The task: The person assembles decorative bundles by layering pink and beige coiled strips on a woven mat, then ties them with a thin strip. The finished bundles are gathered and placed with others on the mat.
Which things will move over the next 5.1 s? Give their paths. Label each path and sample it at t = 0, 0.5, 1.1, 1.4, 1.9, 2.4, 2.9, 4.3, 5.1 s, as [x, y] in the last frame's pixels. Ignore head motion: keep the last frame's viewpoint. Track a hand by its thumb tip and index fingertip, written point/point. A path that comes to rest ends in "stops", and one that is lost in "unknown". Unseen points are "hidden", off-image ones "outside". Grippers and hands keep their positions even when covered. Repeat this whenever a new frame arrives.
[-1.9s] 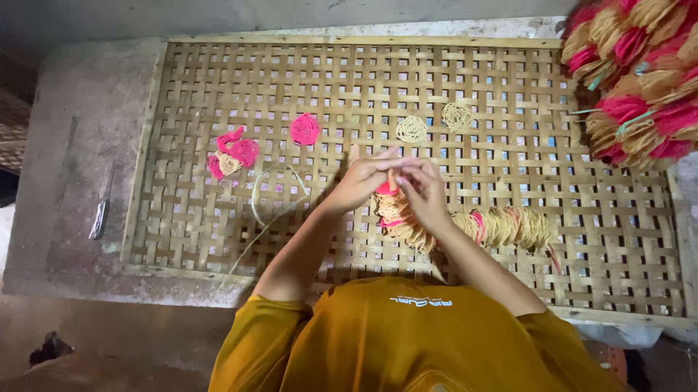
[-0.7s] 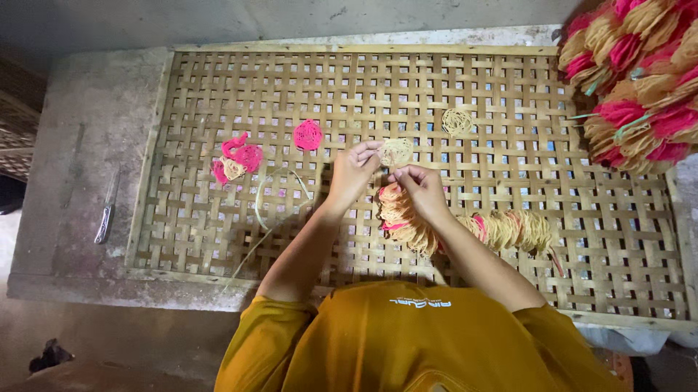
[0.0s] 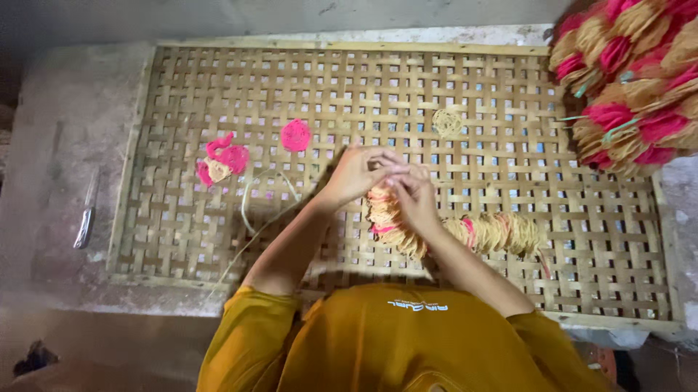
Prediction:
beige and pink coil string bundle with reddish tie: [449, 232] [462, 224] [446, 232] [438, 237] [438, 231] [442, 236] [445, 240] [440, 276] [418, 298]
beige coiled disc: [447, 122] [455, 115] [388, 139] [382, 175] hidden hidden hidden hidden hidden
pink coiled disc: [296, 135] [296, 135] [296, 135] [296, 135] [292, 130] [327, 149] [344, 163] [355, 200] [338, 229]
left hand: [390, 166]/[397, 160] [452, 122]/[446, 96] [376, 147]/[387, 133] [371, 174]/[383, 161] [328, 140]/[320, 116] [296, 145]/[311, 143] [316, 171]/[332, 157] [348, 222]/[355, 209] [292, 227]/[295, 213]
right hand: [391, 181]/[383, 181] [415, 178]/[408, 179] [389, 171]/[382, 177] [383, 177]/[376, 178] [371, 174]/[366, 176] [352, 184]/[349, 191] [352, 191]/[348, 198] [362, 243]/[360, 239] [534, 322]/[540, 319]

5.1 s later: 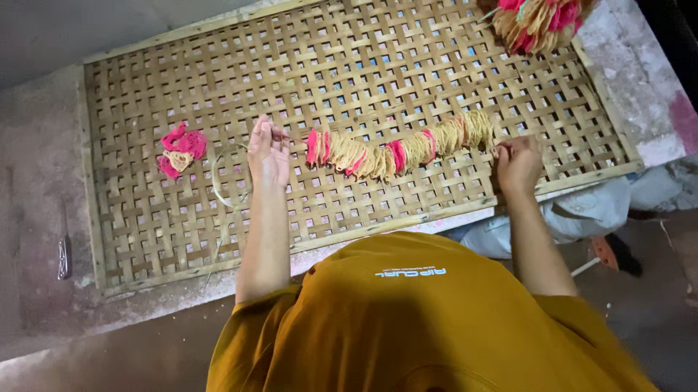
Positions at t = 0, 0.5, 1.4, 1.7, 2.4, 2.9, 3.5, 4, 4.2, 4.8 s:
beige and pink coil string bundle with reddish tie: [395, 157] [403, 155] [369, 153] [357, 141] [356, 127] [354, 124] [367, 131] [362, 130] [361, 131] [373, 126]
pink coiled disc: [313, 147] [312, 161] [294, 162] [357, 141] [345, 131] [271, 155] [270, 153] [275, 157] [276, 154] [354, 122]
left hand: [264, 125]/[264, 116] [247, 146]/[244, 136] [260, 139]/[258, 128] [364, 86]/[373, 73] [330, 124]/[331, 119] [255, 156]/[258, 151] [254, 150]/[258, 147] [260, 156]/[263, 152] [258, 153]/[261, 149] [356, 106]/[362, 104]
right hand: [499, 146]/[503, 140] [508, 120]/[503, 133] [449, 97]/[444, 95] [370, 103]/[362, 92] [382, 71]/[372, 65] [466, 82]/[465, 75] [494, 79]/[495, 74] [483, 57]/[478, 52] [488, 67]/[485, 62] [379, 87]/[374, 85]

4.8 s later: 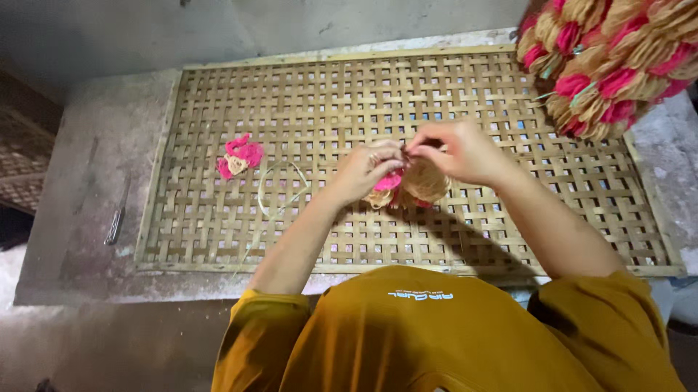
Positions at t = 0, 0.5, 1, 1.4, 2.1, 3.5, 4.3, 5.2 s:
beige and pink coil string bundle with reddish tie: [406, 185] [395, 183] [391, 190] [389, 176] [384, 172] [404, 169] [407, 184] [399, 166]
left hand: [394, 163]/[400, 162] [398, 160]/[404, 157] [398, 170]/[407, 165] [395, 152]/[401, 148] [370, 150]/[367, 141] [372, 140]/[374, 140] [406, 151]/[410, 153] [406, 141]/[413, 130]
right hand: [418, 154]/[414, 150] [419, 161]/[418, 148] [408, 158]/[407, 152] [398, 165]/[398, 156] [408, 177]/[410, 180] [444, 157]/[438, 157] [415, 138]/[412, 136] [414, 129]/[413, 130]

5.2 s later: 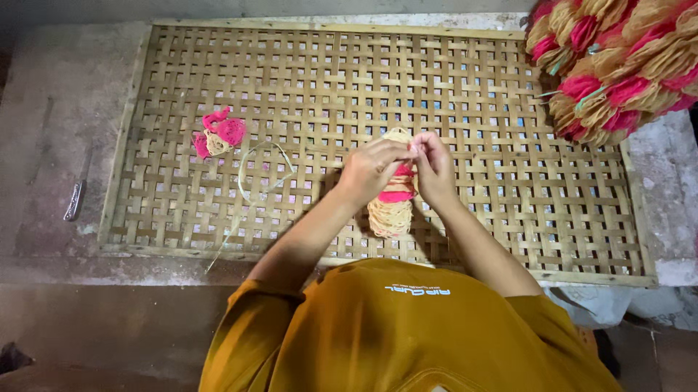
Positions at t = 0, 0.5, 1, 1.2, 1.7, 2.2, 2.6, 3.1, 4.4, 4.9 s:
beige and pink coil string bundle with reddish tie: [394, 187] [378, 191] [381, 190] [381, 191] [377, 182] [395, 176] [453, 178] [526, 25] [520, 24] [520, 24]
left hand: [404, 163]/[413, 153] [389, 162]/[394, 161] [359, 157]/[347, 159] [341, 153]/[331, 156] [340, 146]/[375, 148] [338, 143]/[380, 152] [465, 143]/[455, 142] [458, 157]/[451, 135] [372, 257]/[381, 243] [386, 269]/[391, 255]
right hand: [412, 146]/[411, 147] [389, 179]/[402, 169] [412, 191]/[417, 193] [424, 207]/[428, 207] [423, 182]/[441, 161] [441, 190]/[452, 165] [500, 168]/[455, 161] outside/[517, 11] [593, 241]/[640, 241] [634, 249]/[675, 241]

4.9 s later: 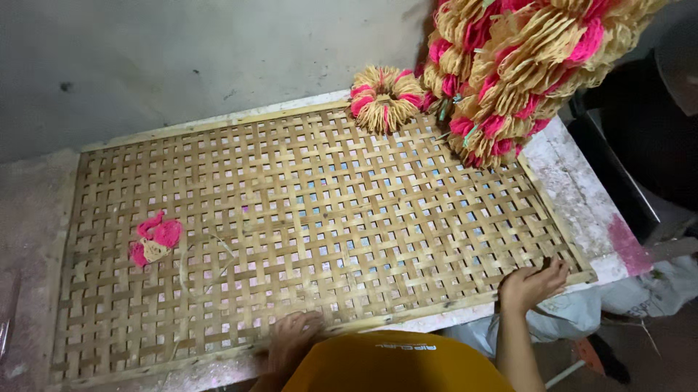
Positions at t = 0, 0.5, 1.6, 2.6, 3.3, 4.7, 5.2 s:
beige and pink ring bundle: hidden hidden outside [401, 58] [396, 89] stops
beige and pink ring bundle: hidden hidden hidden outside [493, 2] [407, 50] [407, 50]
beige and pink ring bundle: hidden hidden hidden [537, 37] [537, 37] [537, 37] [565, 19]
left hand: [320, 342]/[322, 325] [345, 275]/[343, 255] outside [413, 74]/[385, 70] [375, 96]/[381, 96] [425, 86]/[416, 84] [543, 39]/[498, 12]
right hand: [533, 266]/[559, 251] [567, 220]/[613, 200] outside [525, 45]/outside outside [588, 18]/outside [576, 20]/outside

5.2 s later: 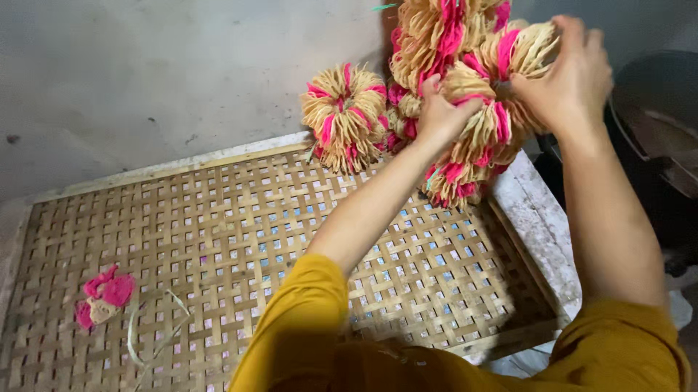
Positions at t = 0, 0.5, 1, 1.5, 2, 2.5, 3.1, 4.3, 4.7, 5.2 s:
beige and pink ring bundle: [502, 83] [337, 75] [336, 68] [344, 72] [344, 72] [342, 89] stops
beige and pink ring bundle: [478, 139] [478, 139] [478, 139] [478, 139] [478, 139] [478, 139] [474, 112] [344, 50] stops
beige and pink ring bundle with green tie: [464, 171] [464, 171] [464, 171] [464, 171] [464, 171] [464, 171] [464, 171] [464, 148] [512, 102] [380, 185]
left hand: [485, 99]/[440, 69] [323, 100]/[291, 86] [303, 79]/[300, 88] [310, 88]/[326, 97] [305, 94]/[332, 80] [369, 182]/[378, 179] [445, 127]/[446, 135] [326, 107]/[304, 105] [340, 133]/[318, 119] [337, 192]/[347, 190]
right hand: [517, 80]/[559, 24] [352, 60]/[377, 8] [362, 51]/[376, 26] [354, 137]/[377, 140] [345, 117]/[366, 80] [500, 153]/[543, 136] [484, 110]/[508, 78] [432, 179]/[444, 121] [534, 87]/[526, 71] [367, 182]/[376, 157]

